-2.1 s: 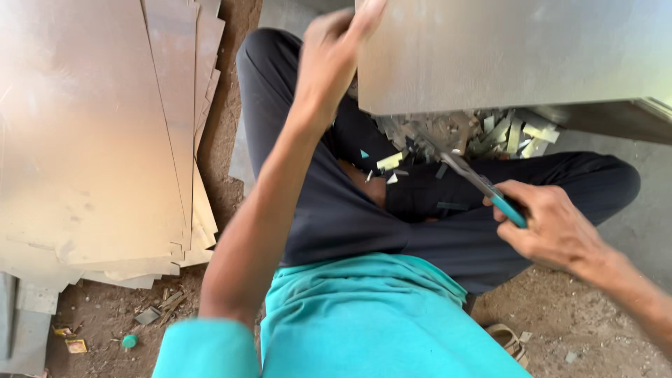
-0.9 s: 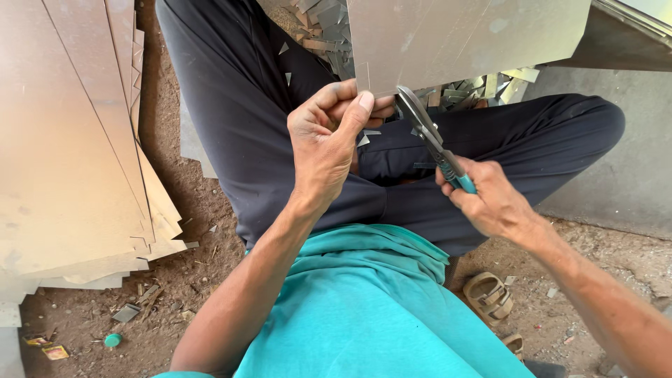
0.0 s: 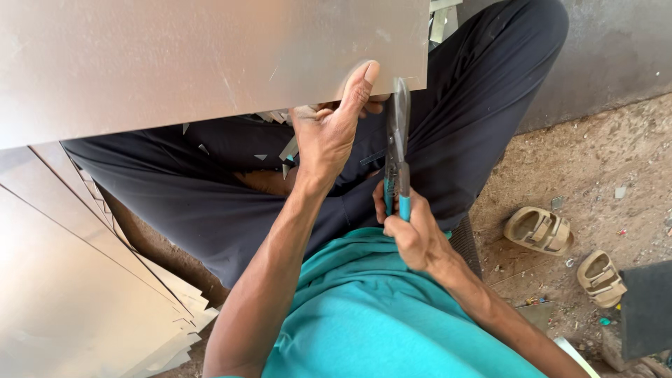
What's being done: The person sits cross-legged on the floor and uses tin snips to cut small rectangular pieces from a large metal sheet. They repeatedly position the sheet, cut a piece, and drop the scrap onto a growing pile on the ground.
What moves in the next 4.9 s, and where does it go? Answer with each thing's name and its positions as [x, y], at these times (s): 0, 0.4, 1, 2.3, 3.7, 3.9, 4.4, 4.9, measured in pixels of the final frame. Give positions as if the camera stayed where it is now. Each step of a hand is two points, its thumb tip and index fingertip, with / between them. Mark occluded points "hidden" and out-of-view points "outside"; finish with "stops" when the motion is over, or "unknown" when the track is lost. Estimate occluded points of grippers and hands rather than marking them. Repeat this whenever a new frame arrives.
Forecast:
teal-handled tin snips: [397, 158] [391, 156] [346, 175] [417, 152] [420, 167] [423, 128] [489, 11] [460, 9]
large rectangular metal sheet: [220, 53] [221, 60] [215, 82] [184, 44] outside outside outside outside
left hand: [369, 80]/[369, 69] [371, 79]/[369, 72] [241, 164]/[215, 135] [301, 90]/[293, 82] [305, 64]/[332, 69] outside/[366, 34] outside/[362, 31] outside/[358, 30]
right hand: [390, 225]/[377, 203] [384, 219]/[373, 208] [389, 232]/[352, 198] [410, 218]/[394, 197] [413, 218]/[400, 210] [412, 175]/[405, 180] [465, 58]/[458, 87] [463, 80]/[463, 104]

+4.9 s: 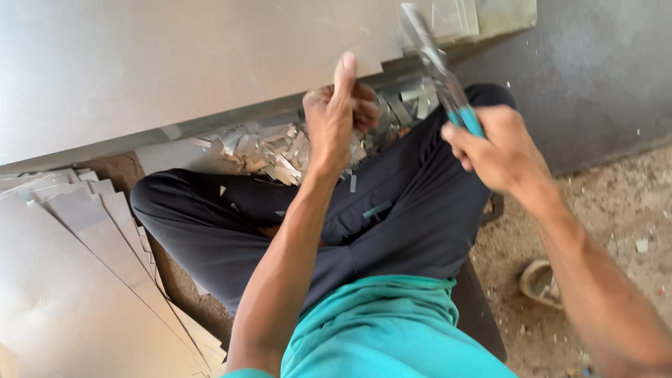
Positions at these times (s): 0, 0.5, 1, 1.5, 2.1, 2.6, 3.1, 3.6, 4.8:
teal-handled tin snips: [443, 76] [460, 153] [322, 194] [328, 190] [394, 209] [394, 191] [386, 188] [384, 198] [337, 176]
large rectangular metal sheet: [200, 61] [248, 40] [254, 85] [229, 118] [268, 133] [276, 135] [272, 148] [253, 121] [245, 116]
left hand: [346, 67]/[365, 96] [54, 111]/[90, 131] [228, 165]/[242, 158] [211, 173]/[227, 178] [338, 155]/[344, 148] [354, 152]/[357, 145] [352, 166]/[357, 161] [274, 163]/[266, 162] [247, 190]/[226, 164]
right hand: [453, 128]/[457, 147] [459, 203]/[453, 195] [344, 241]/[328, 226] [352, 233]/[346, 227] [387, 265]/[371, 229] [393, 250]/[375, 216] [381, 238]/[371, 230] [406, 237]/[404, 233] [370, 209]/[355, 199]

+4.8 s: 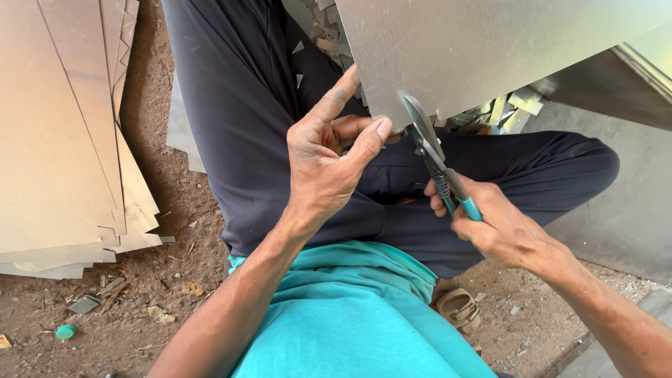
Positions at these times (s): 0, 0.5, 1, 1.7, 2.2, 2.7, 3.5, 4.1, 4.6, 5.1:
teal-handled tin snips: [437, 164] [434, 200] [432, 189] [446, 226] [463, 221] [455, 216] [449, 215] [413, 222] [405, 197] [419, 185]
large rectangular metal sheet: [472, 44] [480, 60] [478, 77] [467, 51] [471, 60] [475, 84] [457, 89] [505, 123] [538, 119] [324, 61]
left hand: [384, 126]/[359, 64] [418, 135]/[400, 80] [416, 143]/[404, 93] [418, 111]/[430, 97] [451, 128]/[447, 132] [487, 154]/[492, 168] [489, 161]/[485, 154] [377, 137]/[374, 120] [408, 135]/[385, 111] [139, 71]/[144, 80]
right hand: [459, 224]/[435, 197] [431, 261]/[411, 216] [421, 242]/[413, 233] [434, 276]/[423, 264] [431, 270]/[424, 241] [429, 268]/[420, 234] [422, 264]/[415, 247] [418, 283]/[401, 253] [409, 248]/[405, 243] [408, 237]/[398, 231]

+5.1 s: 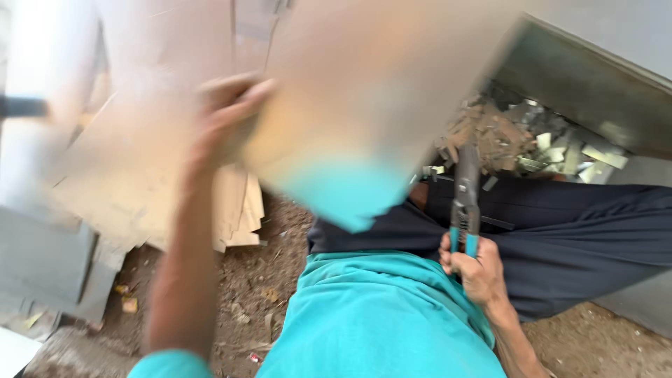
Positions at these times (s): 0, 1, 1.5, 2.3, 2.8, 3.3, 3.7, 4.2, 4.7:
teal-handled tin snips: [464, 208] [430, 194] [418, 183] [407, 169] [465, 208] [482, 205] [477, 210] [507, 231] [489, 215]
large rectangular metal sheet: [378, 84] [196, 135] stops
large rectangular metal sheet: [620, 29] outside [504, 64] [482, 79] [394, 83] [400, 88] [392, 74] [423, 54] [459, 96]
left hand: [267, 89]/[268, 96] outside [381, 99]/[386, 91] [377, 78]/[374, 99] [455, 135]/[456, 133] [491, 149]/[493, 145] [466, 120]/[456, 118] [456, 121]/[456, 122] [522, 162]/[517, 160]
right hand: [451, 256]/[441, 250] [428, 240]/[422, 238] [409, 234]/[398, 214] [404, 216]/[398, 212] [438, 258]/[432, 225] [455, 254]/[450, 223] [484, 249]/[490, 243] [480, 271]/[469, 258] [451, 254]/[445, 237]

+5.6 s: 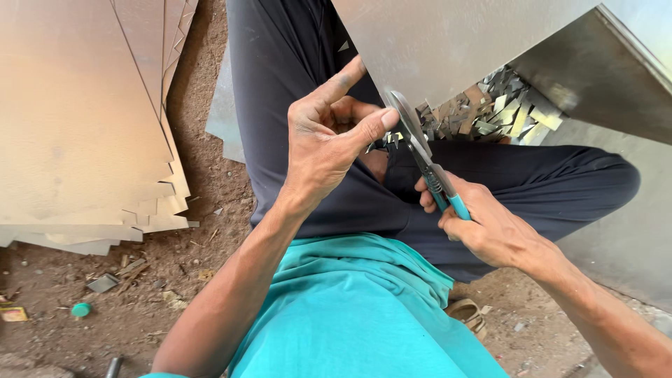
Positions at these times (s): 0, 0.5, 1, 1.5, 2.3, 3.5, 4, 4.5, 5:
teal-handled tin snips: [428, 163] [489, 213] [474, 235] [453, 200] [465, 207] [482, 186] [494, 218] [473, 187] [464, 189]
large rectangular metal sheet: [452, 40] [506, 77] [529, 103] [611, 151] outside [618, 79] [581, 86] [599, 101] [564, 100]
left hand: [392, 115]/[369, 54] [473, 165]/[472, 143] [414, 37]/[416, 26] [467, 148]/[450, 129] [587, 80]/[571, 74] [460, 30]/[436, 36] [557, 115]/[547, 122] [499, 114]/[501, 105] [504, 4]/[468, 51]
right hand: [446, 222]/[421, 192] [493, 264]/[487, 256] [478, 298]/[466, 274] [454, 260]/[441, 241] [456, 255]/[453, 253] [508, 224]/[503, 224] [486, 265]/[476, 259] [456, 243]/[443, 221] [457, 240]/[444, 234]

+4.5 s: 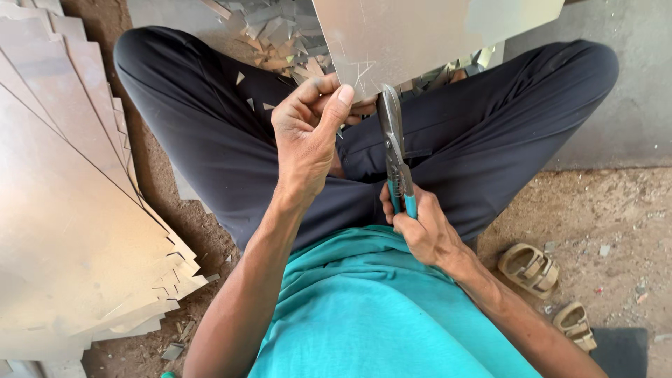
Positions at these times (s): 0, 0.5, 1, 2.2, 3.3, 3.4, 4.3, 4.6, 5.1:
teal-handled tin snips: [396, 158] [392, 161] [442, 169] [374, 163] [395, 184] [415, 197] [438, 154] [428, 168] [417, 163]
large rectangular metal sheet: [425, 34] [403, 46] [359, 18] [355, 33] [369, 39] [367, 41] [364, 2] outside [334, 8]
left hand: [347, 90]/[355, 77] outside/[301, 44] [464, 97]/[462, 92] [308, 126]/[310, 122] [303, 119]/[293, 100] [310, 112]/[315, 95] [457, 99]/[450, 101] [454, 88]/[448, 86] [433, 105]/[422, 98]
right hand: [399, 219]/[384, 202] [403, 215]/[394, 212] [420, 228]/[409, 202] [397, 224]/[365, 182] [412, 226]/[410, 224] [425, 238]/[421, 234] [415, 211]/[402, 188] [410, 228]/[396, 198] [407, 225]/[392, 191]

